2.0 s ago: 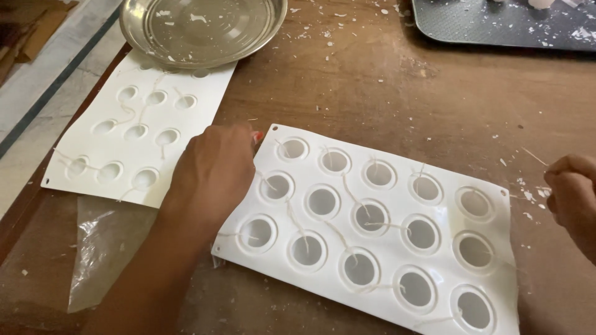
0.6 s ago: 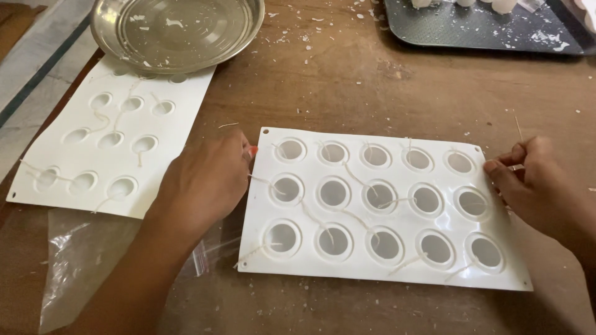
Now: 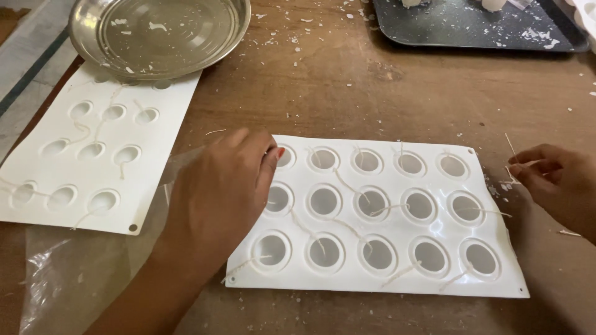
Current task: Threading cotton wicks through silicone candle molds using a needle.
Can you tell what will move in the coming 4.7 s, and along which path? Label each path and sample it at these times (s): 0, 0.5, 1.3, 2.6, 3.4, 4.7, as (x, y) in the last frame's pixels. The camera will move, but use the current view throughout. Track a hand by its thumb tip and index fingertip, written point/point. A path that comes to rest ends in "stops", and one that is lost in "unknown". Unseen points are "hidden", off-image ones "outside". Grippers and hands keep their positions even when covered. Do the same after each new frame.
long metal needle: (513, 152) (503, 182) hidden hidden (520, 185) (520, 185)
left hand: (277, 153)/(263, 155) (296, 165)/(287, 157) (272, 163)/(269, 151) (335, 215)/(330, 196) (343, 226)/(346, 204) (326, 202)/(330, 176)
right hand: (518, 168)/(516, 167) (505, 192)/(512, 190) (449, 185)/(449, 173) (429, 206)/(423, 185) (404, 218)/(397, 197) (433, 212)/(425, 181)

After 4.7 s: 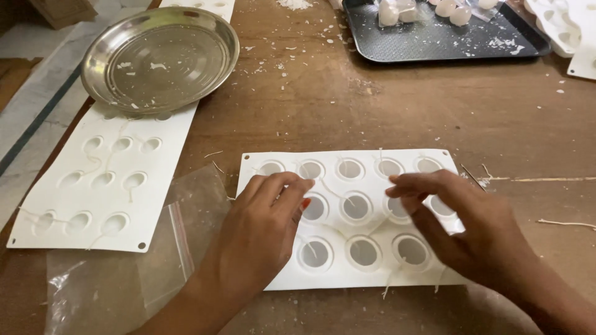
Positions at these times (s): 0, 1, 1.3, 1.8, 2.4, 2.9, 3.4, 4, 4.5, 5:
long metal needle: (475, 181) (475, 181) (475, 181) (475, 181) hidden hidden (364, 238) (346, 230) (335, 242) (335, 242)
length of cotton wick string: (568, 223) (568, 223) (568, 223) (568, 223) (568, 223) (568, 223) (568, 223) (548, 203) (381, 244) (351, 249)
left hand: (306, 211)/(309, 186) (327, 252)/(304, 166) (273, 222)/(304, 189) (317, 238)/(306, 210) (334, 247)/(309, 194) (349, 269)/(361, 242) (330, 255)/(343, 235) (316, 236)/(325, 225) (337, 237)/(340, 217) (349, 241)/(355, 222)
right hand: (404, 213)/(393, 186) (404, 209)/(400, 195) (400, 239)/(378, 223) (492, 147)/(487, 133) (471, 181)/(483, 188) (380, 272)/(383, 244) (559, 217)/(550, 202) (543, 200)/(539, 189) (388, 214)/(377, 213) (375, 247)/(367, 224)

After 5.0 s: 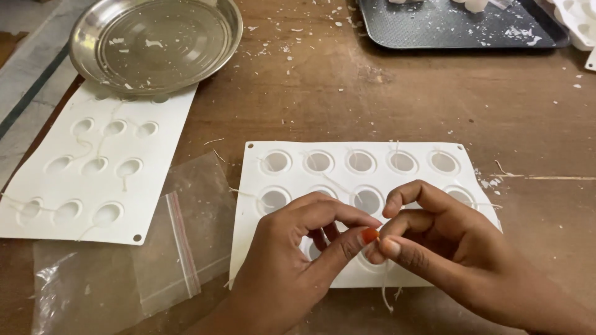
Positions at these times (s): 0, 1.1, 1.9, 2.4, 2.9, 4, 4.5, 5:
length of cotton wick string: (381, 249) (366, 233) (431, 247) (390, 247) (380, 242) (375, 240) (380, 248) (394, 238)
left hand: (372, 239)/(377, 219) (340, 217)/(333, 261) (387, 272)/(369, 327) (385, 256)/(400, 220) (380, 255)/(376, 250) (369, 231)/(362, 245) (369, 230)/(360, 251) (367, 246)/(389, 220)
right hand: (395, 245)/(386, 220) (409, 236)/(412, 220) (465, 210)/(446, 168) (400, 261)/(404, 225) (394, 274)/(397, 224) (394, 259)/(396, 238) (394, 265)/(393, 230) (409, 247)/(401, 241)

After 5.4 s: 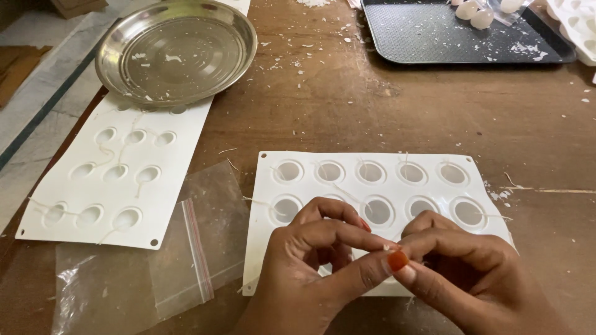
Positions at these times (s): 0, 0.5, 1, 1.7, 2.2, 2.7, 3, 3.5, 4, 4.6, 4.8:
length of cotton wick string: (389, 249) (386, 260) (397, 258) (386, 274) (397, 260) (396, 263) (402, 276) (387, 273) (399, 277) (386, 265) (383, 261)
left hand: (391, 264)/(389, 249) (382, 249)/(376, 250) (392, 252)/(372, 256) (383, 244)/(373, 255) (390, 252)/(376, 259) (385, 246)/(377, 254) (384, 246)/(380, 255) (384, 246)/(383, 251) (391, 255)/(385, 263) (378, 241)/(383, 244) (360, 258)/(373, 225)
right hand: (400, 277)/(395, 266) (397, 277)/(405, 273) (395, 277)/(397, 250) (396, 273)/(385, 262) (394, 281)/(411, 273) (401, 273)/(442, 267) (391, 280)/(427, 266) (408, 329)/(401, 248) (399, 285)/(395, 277) (398, 283)/(401, 271) (391, 283)/(400, 263)

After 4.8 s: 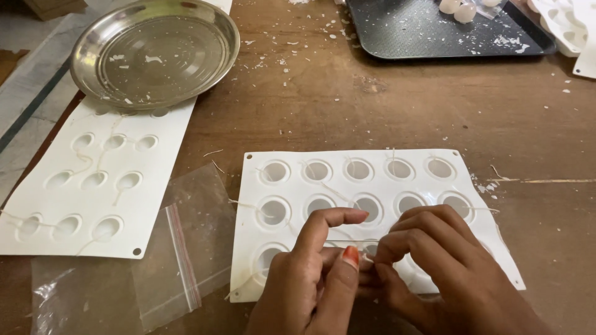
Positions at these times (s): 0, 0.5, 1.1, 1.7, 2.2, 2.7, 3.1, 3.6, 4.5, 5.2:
length of cotton wick string: (368, 260) (375, 258) (380, 268) (403, 279) (414, 283) (403, 278) (407, 303) (411, 292) (409, 303) (407, 303)
left hand: (344, 257)/(358, 224) (368, 276)/(354, 219) (374, 279)/(359, 221) (384, 294)/(387, 280) (390, 302)/(400, 300) (388, 286)/(393, 289) (390, 293)/(404, 307) (395, 306)/(397, 309) (398, 304)/(406, 308) (394, 297)/(406, 310)
right hand: (377, 281)/(385, 261) (384, 273)/(390, 263) (396, 276)/(390, 264) (428, 280)/(415, 236) (429, 278)/(416, 233) (423, 275)/(415, 266) (418, 289)/(418, 281) (429, 289)/(429, 274) (417, 290)/(422, 280) (415, 287)/(421, 279)

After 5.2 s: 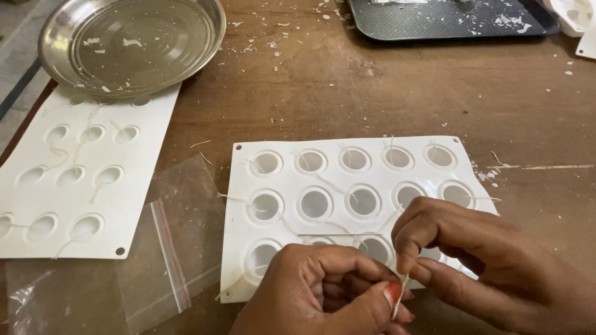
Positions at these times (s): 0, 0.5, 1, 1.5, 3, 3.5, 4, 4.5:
length of cotton wick string: (401, 292) (388, 259) (394, 272) (388, 267) (397, 246) (401, 218) (449, 143) (405, 231)
left hand: (389, 287)/(400, 299) (378, 270)/(386, 264) (383, 277)/(375, 270) (384, 277)/(378, 271) (370, 263)/(367, 250) (349, 236)/(355, 230) (392, 318)/(398, 316) (394, 272)/(386, 230)
right hand: (410, 276)/(416, 268) (401, 278)/(400, 259) (388, 272)/(401, 255) (392, 270)/(406, 262) (442, 251)/(433, 235) (470, 184)/(455, 174) (468, 146)/(457, 138) (415, 243)/(408, 208)

